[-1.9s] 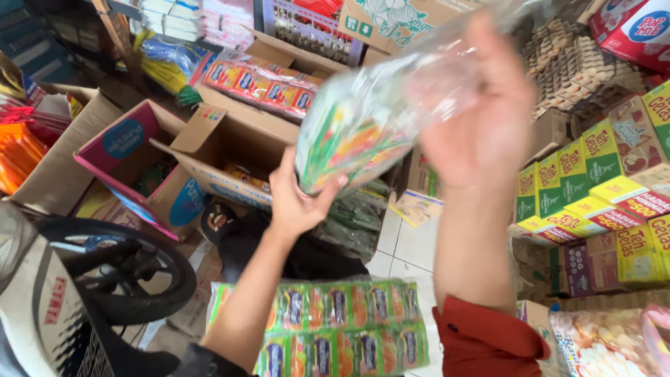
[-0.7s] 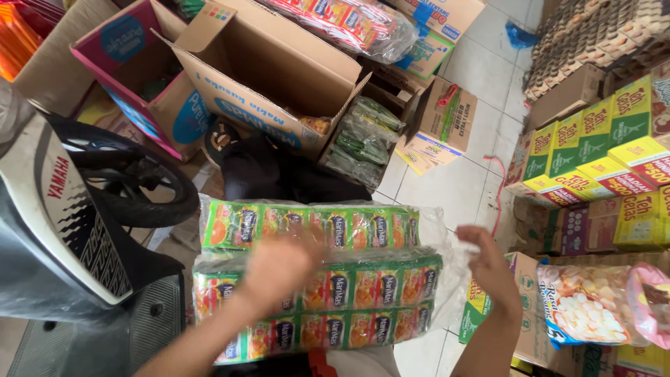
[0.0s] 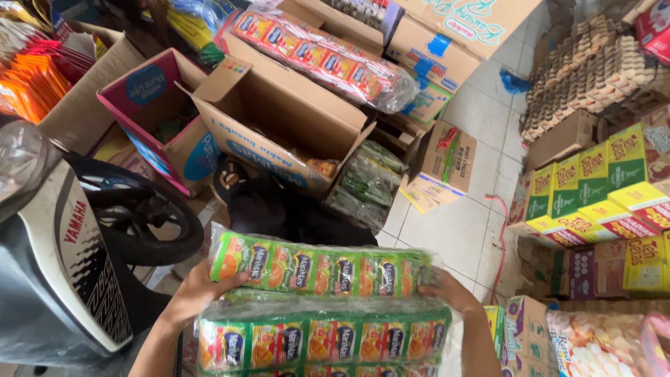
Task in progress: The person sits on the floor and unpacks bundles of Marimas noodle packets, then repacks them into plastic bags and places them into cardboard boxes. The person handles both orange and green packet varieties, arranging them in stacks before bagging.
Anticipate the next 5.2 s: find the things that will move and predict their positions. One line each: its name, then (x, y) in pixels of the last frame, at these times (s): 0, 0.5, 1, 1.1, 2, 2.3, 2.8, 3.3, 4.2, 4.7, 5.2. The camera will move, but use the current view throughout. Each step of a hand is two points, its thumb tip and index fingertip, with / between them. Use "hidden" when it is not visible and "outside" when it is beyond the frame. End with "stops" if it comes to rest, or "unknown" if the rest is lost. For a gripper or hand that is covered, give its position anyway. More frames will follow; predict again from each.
light green Marimas packet bundle: (319, 274) (316, 120) (286, 118) (289, 127) (290, 137) stops
orange-red Marimas packet bundle: (314, 58) (314, 58) (314, 58) (314, 58) (314, 58) (314, 58) (317, 52) (308, 37) (328, 94) (307, 108) (331, 103)
open Marimas cardboard box: (277, 131) (277, 131) (277, 131) (277, 131) (276, 117) (275, 112) (272, 114) (276, 104) (263, 84) stops
left hand: (246, 276)/(240, 267) (256, 103)/(226, 76) (254, 95)/(230, 59) (255, 106)/(233, 75) (294, 160)/(292, 145) (301, 159)/(293, 144) (299, 158)/(292, 141) (317, 112)/(299, 106) (289, 61)/(321, 64) (291, 82)/(306, 93) (279, 96)/(306, 91)
right hand: (419, 289)/(421, 268) (408, 163)/(411, 152) (333, 133)/(348, 129) (329, 136)/(352, 121) (309, 157)/(325, 157) (303, 140)/(315, 126) (353, 87)/(361, 49) (365, 55)/(357, 38) (329, 77)/(310, 54) (335, 89)/(319, 68) (309, 98)/(298, 86)

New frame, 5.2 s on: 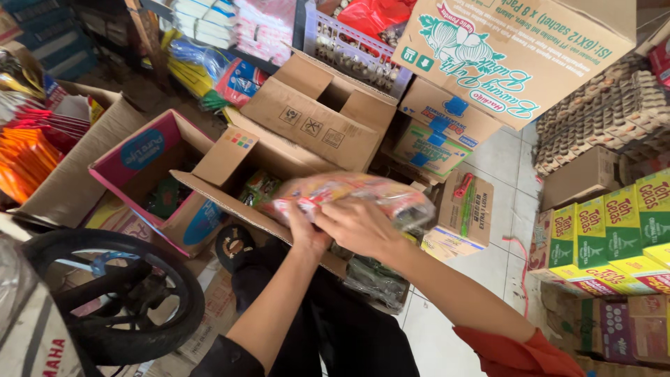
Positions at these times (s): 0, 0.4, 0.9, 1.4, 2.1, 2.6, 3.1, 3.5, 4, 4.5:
orange-red Marimas packet bundle: (351, 201) (300, 195) (292, 204) (304, 230) stops
open Marimas cardboard box: (270, 194) (270, 194) (270, 194) (283, 233) (303, 325) stops
left hand: (292, 197)/(322, 187) (288, 199)/(270, 198) (309, 212)/(302, 198) (342, 281)/(341, 273) outside outside outside outside outside outside
right hand: (332, 225)/(319, 213) (325, 226)/(314, 212) (321, 247)/(319, 241) (319, 289)/(321, 272) outside outside outside outside outside outside

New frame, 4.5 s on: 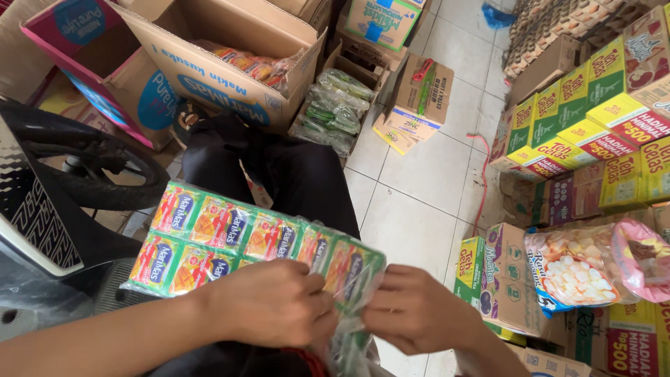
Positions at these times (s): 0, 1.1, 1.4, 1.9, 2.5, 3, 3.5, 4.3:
green mango Marimas packet stack: (256, 262) (218, 258) (226, 254) (225, 259) (226, 256) (228, 260) (220, 263) (217, 266)
clear plastic bag: (262, 264) (234, 259) (243, 255) (244, 261) (244, 259) (243, 264) (235, 266) (232, 269)
left hand: (315, 324)/(303, 315) (290, 206)/(275, 223) (322, 200)/(296, 216) (326, 221)/(305, 236) (342, 214)/(309, 223) (331, 277)/(301, 268) (312, 311)/(309, 301) (329, 305)/(313, 313)
right hand: (370, 332)/(382, 322) (316, 218)/(318, 225) (360, 201)/(349, 216) (378, 216)/(371, 233) (377, 213)/(366, 230) (351, 279)/(367, 264) (330, 299)/(320, 269) (325, 316)/(324, 282)

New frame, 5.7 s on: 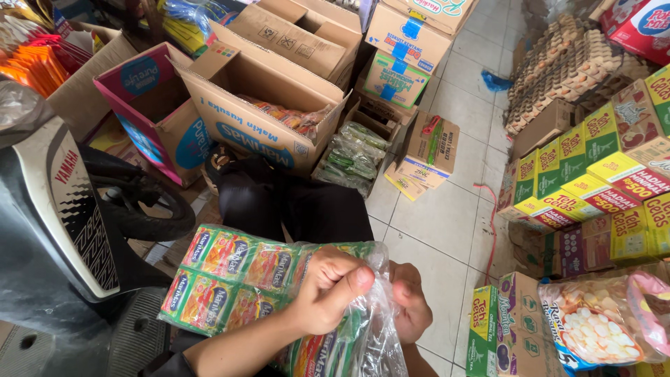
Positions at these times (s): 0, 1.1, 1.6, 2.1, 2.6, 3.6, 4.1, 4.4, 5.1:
green mango Marimas packet stack: (272, 293) (276, 290) (275, 289) (271, 305) (269, 317) (278, 290) (283, 287) stops
clear plastic bag: (285, 296) (294, 291) (287, 294) (288, 311) (289, 324) (300, 291) (302, 288) (297, 288) (296, 285)
left hand: (369, 274)/(352, 295) (391, 340)/(351, 307) (381, 372)/(371, 350) unknown
right hand: (406, 286)/(399, 296) (446, 251)/(442, 276) (386, 359)/(406, 331) unknown

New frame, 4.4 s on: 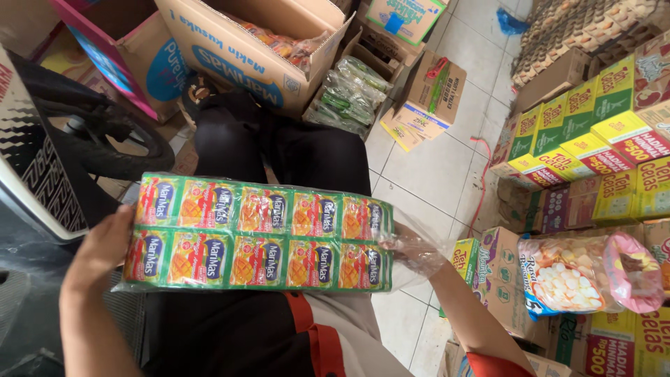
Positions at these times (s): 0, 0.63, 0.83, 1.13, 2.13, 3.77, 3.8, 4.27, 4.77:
green mango Marimas packet stack: (262, 236) (266, 234) (291, 228) (334, 227) (342, 234) hidden hidden (545, 95) (261, 221)
clear plastic bag: (281, 237) (279, 234) (283, 227) (303, 225) (304, 226) (248, 224) (248, 224) (89, 234) (89, 234)
left hand: (121, 206)/(135, 216) (129, 202)/(133, 209) (116, 193)/(119, 199) (136, 184)/(137, 190) (136, 182)/(135, 194) (311, 219)/(296, 191) (312, 219)/(295, 191) (322, 182)/(309, 150) (17, 192)/(135, 178)
right hand: (381, 242)/(374, 223) (369, 240)/(367, 224) (393, 237)/(393, 225) (431, 234)/(428, 227) (438, 241)/(437, 231) unknown

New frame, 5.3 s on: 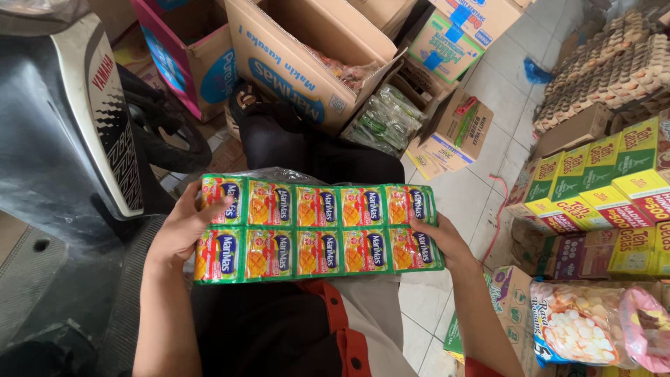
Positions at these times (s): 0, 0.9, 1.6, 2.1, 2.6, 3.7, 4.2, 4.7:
green mango Marimas packet stack: (316, 230) (321, 225) (323, 225) (323, 224) (322, 224) (327, 220) (331, 217) (333, 220)
left hand: (227, 197)/(217, 184) (225, 234)/(228, 236) (248, 228)/(231, 229) (256, 244)/(220, 214) (228, 271)/(218, 206) (240, 248)/(244, 249) (248, 251)/(250, 250) (250, 251)/(258, 252)
right hand: (413, 219)/(410, 215) (310, 228)/(305, 193) (219, 201)/(228, 168) (227, 192)/(243, 163) (252, 225)/(247, 160) (257, 157)/(262, 154) (267, 148)/(273, 146) (249, 165)/(270, 153)

